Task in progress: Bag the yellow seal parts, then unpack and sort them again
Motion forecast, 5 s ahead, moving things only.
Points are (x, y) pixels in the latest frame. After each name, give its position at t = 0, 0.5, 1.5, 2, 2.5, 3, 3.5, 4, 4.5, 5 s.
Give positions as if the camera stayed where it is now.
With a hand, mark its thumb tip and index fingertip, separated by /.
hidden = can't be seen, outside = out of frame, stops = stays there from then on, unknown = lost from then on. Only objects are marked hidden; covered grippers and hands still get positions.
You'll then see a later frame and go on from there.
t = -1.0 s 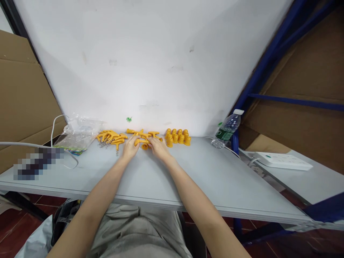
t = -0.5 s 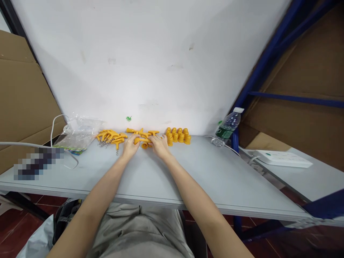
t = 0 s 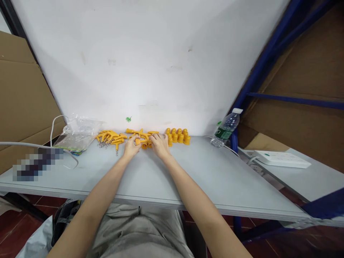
yellow T-shaped handle piece: (139, 141) (138, 141) (137, 141) (137, 141) (134, 141) (132, 139) (132, 140) (129, 137) (120, 132) (121, 134)
yellow bell-shaped cap: hidden hidden hidden hidden hidden (177, 133) (184, 139) (179, 140) stops
left hand: (141, 143)/(140, 139) (137, 142)/(140, 138) (137, 142)/(139, 138) (138, 143)/(138, 138) (135, 142)/(135, 139) (133, 140)/(133, 140) (133, 140)/(134, 139) (132, 137)/(133, 135) (126, 138)/(124, 133) (124, 139)/(123, 135)
right hand: (153, 140)/(148, 140) (150, 142)/(146, 138) (151, 141)/(148, 138) (152, 140)/(149, 136) (156, 138)/(152, 135) (175, 131)/(176, 127) (183, 139)/(184, 138) (178, 137)/(178, 139) (183, 138)/(179, 139) (182, 138)/(179, 139)

